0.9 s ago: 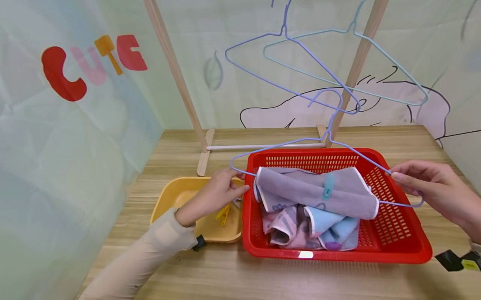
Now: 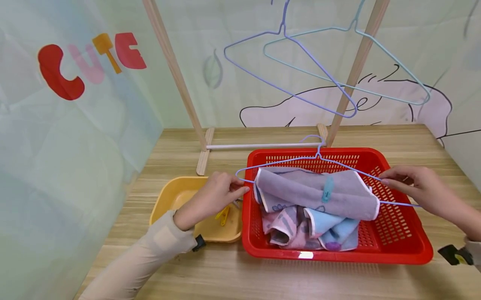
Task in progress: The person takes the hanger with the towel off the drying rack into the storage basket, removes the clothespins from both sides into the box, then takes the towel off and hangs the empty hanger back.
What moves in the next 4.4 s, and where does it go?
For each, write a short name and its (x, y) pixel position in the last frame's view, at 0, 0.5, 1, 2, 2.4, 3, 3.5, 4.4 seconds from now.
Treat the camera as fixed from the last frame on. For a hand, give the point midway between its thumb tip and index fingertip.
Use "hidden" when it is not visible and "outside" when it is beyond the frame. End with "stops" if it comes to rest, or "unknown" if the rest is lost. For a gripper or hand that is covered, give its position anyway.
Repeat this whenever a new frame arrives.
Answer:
left hand: (240, 189) (238, 188) (255, 176) (325, 186) (320, 187) (328, 185) (328, 181) (322, 175)

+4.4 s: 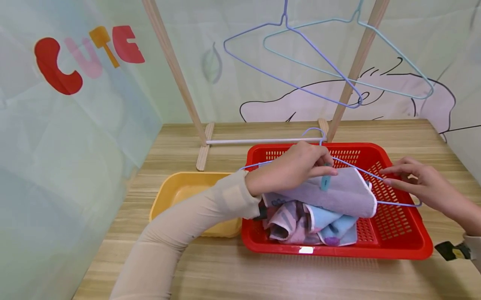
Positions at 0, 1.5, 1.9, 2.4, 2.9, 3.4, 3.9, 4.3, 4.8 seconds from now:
teal clothespin: (325, 181) (251, 164) (224, 166) (211, 170) (223, 203) (223, 203) (223, 203) (223, 203) hidden
left hand: (323, 171) (248, 160) (224, 161) (210, 167) (212, 166) (236, 166) (264, 174) (282, 178) (300, 190)

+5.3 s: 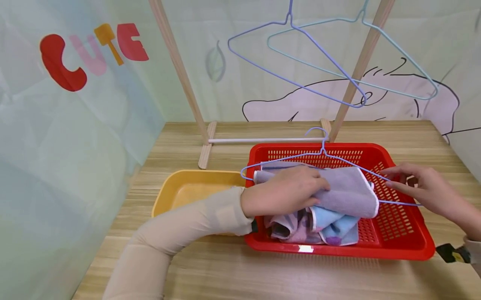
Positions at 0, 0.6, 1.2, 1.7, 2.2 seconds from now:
purple wire hanger: (325, 172) (327, 173) (331, 166) (341, 160) (347, 155)
lavender rabbit towel: (329, 191) (330, 191) (331, 183) (333, 174) (339, 156)
left hand: (314, 195) (314, 191) (316, 179) (321, 157) (320, 120)
right hand: (373, 179) (370, 179) (377, 172) (389, 167) (394, 166)

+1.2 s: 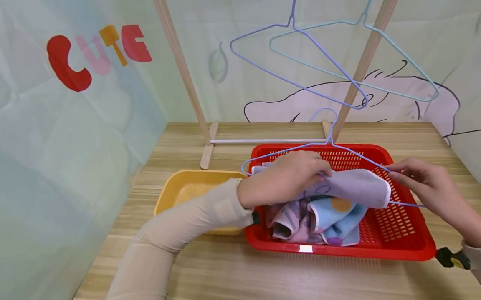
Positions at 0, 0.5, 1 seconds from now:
purple wire hanger: (332, 167) (342, 160) (348, 156)
lavender rabbit towel: (332, 184) (334, 175) (341, 156)
left hand: (317, 179) (322, 157) (322, 121)
right hand: (378, 172) (390, 168) (395, 167)

